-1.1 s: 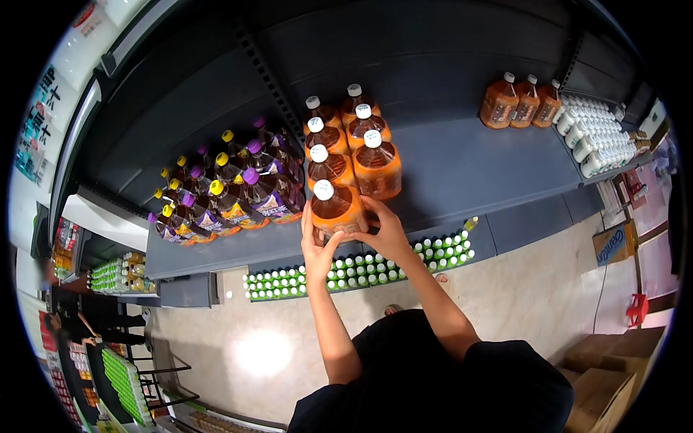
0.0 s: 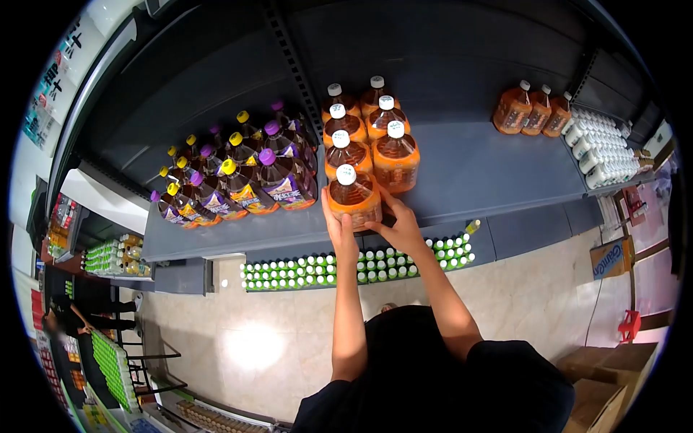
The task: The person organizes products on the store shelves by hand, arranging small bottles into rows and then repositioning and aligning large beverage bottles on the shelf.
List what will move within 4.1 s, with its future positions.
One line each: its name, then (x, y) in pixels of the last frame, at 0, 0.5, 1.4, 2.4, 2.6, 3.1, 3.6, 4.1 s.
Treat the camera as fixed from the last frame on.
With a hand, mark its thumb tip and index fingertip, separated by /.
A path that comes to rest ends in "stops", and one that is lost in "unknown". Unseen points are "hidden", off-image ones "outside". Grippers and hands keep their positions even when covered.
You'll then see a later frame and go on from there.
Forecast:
left hand: (346, 211)/(327, 188) (344, 212)/(334, 189) (349, 210)/(329, 189) (348, 218)/(323, 208) (349, 208)/(319, 202) (398, 176)/(383, 169) (482, 146)/(476, 137) (516, 128)/(513, 119)
right hand: (365, 225)/(379, 185) (368, 223)/(379, 183) (368, 215)/(380, 187) (442, 194)/(446, 180) (455, 183)/(457, 171) (477, 154)/(478, 145) (525, 129)/(526, 121) (528, 124)/(534, 117)

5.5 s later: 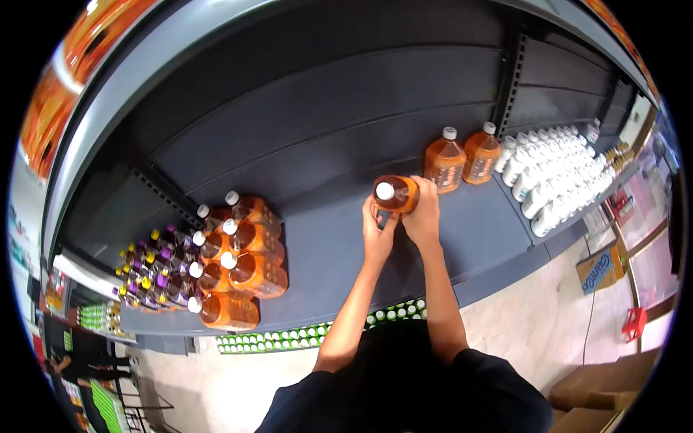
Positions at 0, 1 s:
large orange tea bottle with white cap: (396, 195) (285, 285)
left hand: (395, 212)/(375, 193) (272, 313)/(253, 294)
right hand: (401, 205)/(414, 176) (284, 312)/(289, 271)

